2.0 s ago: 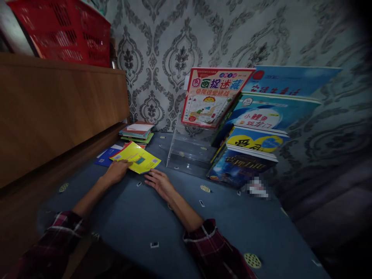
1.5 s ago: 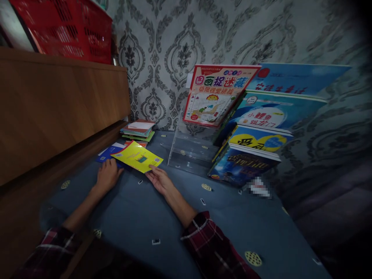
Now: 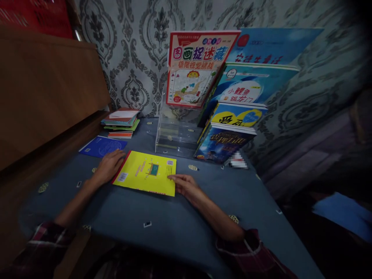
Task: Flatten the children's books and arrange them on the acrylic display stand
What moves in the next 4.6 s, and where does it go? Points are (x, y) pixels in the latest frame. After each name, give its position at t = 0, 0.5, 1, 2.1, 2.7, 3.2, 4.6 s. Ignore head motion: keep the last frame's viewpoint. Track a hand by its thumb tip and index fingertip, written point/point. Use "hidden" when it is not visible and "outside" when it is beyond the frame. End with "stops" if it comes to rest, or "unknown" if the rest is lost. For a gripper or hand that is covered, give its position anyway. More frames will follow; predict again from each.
yellow children's workbook with red stripe: (146, 173) (167, 182) (166, 183) (168, 184) (165, 182) (165, 179) (165, 183)
left hand: (123, 160)/(126, 155) (161, 175)/(164, 167) (162, 175)/(166, 168) (160, 174)/(157, 164) (149, 163)/(153, 161) (144, 158)/(149, 157) (142, 151)/(145, 150)
right hand: (169, 177)/(168, 178) (190, 190)/(188, 183) (165, 179)/(160, 167) (175, 179)/(178, 167) (181, 179)/(184, 168) (143, 202)/(136, 194) (144, 168)/(143, 164)

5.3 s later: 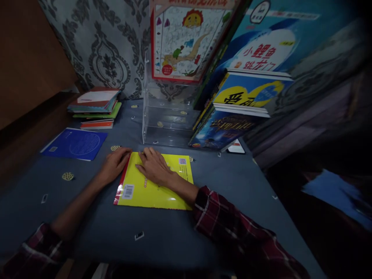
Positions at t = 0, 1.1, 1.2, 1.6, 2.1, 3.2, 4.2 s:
yellow children's workbook with red stripe: (155, 179) (156, 179) (156, 179) (156, 180) (157, 179) (159, 171) (168, 189)
left hand: (130, 154)/(133, 153) (133, 157)/(136, 154) (140, 163)/(144, 158) (191, 237)/(198, 217) (188, 177)/(190, 167) (154, 188)/(156, 191) (150, 174)/(142, 178)
right hand: (135, 164)/(139, 156) (188, 165)/(183, 159) (188, 165)/(182, 159) (188, 166)/(181, 158) (195, 161)/(186, 151) (188, 167)/(180, 162) (190, 182)/(181, 177)

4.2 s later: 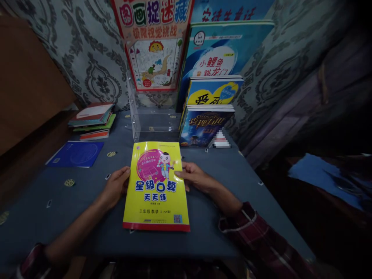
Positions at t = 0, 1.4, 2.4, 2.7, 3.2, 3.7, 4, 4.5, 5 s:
left hand: (139, 171)/(134, 176) (138, 164)/(142, 161) (144, 165)/(148, 159) (163, 163)/(168, 158) (170, 169)/(178, 165) (173, 191)/(184, 189) (176, 225)/(186, 218) (173, 224)/(188, 221) (174, 214)/(187, 209)
right hand: (174, 174)/(169, 173) (137, 176)/(139, 160) (176, 156)/(170, 150) (178, 154)/(172, 146) (178, 154)/(172, 146) (176, 155)/(172, 147) (176, 155)/(171, 148) (176, 157)/(171, 148) (174, 161)/(168, 158)

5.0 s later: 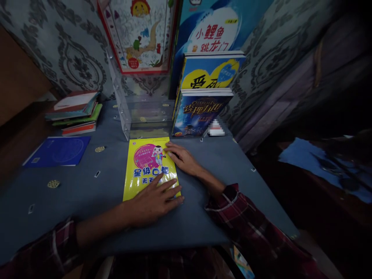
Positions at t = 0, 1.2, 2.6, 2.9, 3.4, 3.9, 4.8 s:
left hand: (170, 207)/(183, 200) (141, 154)/(141, 145) (142, 156)/(140, 146) (141, 157)/(139, 147) (150, 166)/(146, 151) (154, 174)/(151, 154) (146, 163)/(148, 154)
right hand: (168, 153)/(162, 150) (160, 157)/(160, 147) (157, 188)/(156, 163) (159, 187)/(156, 163) (164, 182)/(162, 154) (164, 183)/(161, 155) (165, 183)/(162, 157)

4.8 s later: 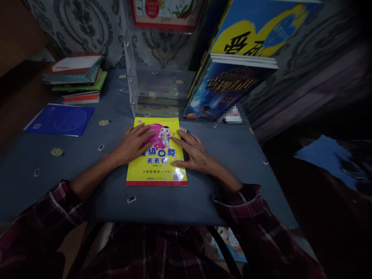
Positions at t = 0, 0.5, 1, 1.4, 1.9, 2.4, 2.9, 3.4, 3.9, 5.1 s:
left hand: (152, 142)/(155, 133) (152, 143)/(155, 133) (152, 142)/(156, 133) (152, 143)/(156, 134) (152, 143)/(156, 134) (152, 143)/(156, 133) (152, 142)/(155, 133) (152, 142)/(155, 133) (166, 161)/(169, 147) (175, 128)/(179, 125)
right hand: (170, 164)/(170, 138) (173, 177)/(172, 147) (174, 183)/(167, 173) (148, 193)/(144, 179) (148, 193)/(146, 177) (163, 193)/(156, 178) (171, 191)/(163, 179) (176, 175)/(167, 167) (181, 150)/(172, 144) (181, 150)/(173, 147)

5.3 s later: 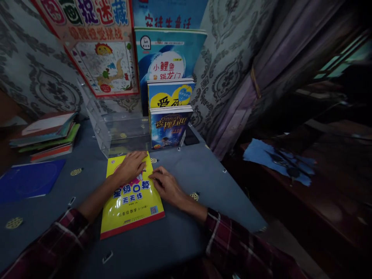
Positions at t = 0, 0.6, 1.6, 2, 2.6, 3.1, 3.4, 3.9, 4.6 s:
left hand: (145, 162)/(149, 156) (149, 174)/(151, 162) (117, 169)/(115, 163) (114, 169)/(114, 162) (116, 169)/(115, 163) (116, 169)/(115, 163) (116, 169)/(115, 162) (126, 172)/(130, 165) (148, 173)/(151, 162)
right hand: (153, 180)/(146, 179) (155, 177)/(148, 178) (139, 175)/(133, 173) (116, 172)/(111, 164) (120, 172)/(121, 160) (136, 168)/(135, 157) (141, 165)/(140, 156) (150, 158)/(142, 153) (151, 157)/(143, 150)

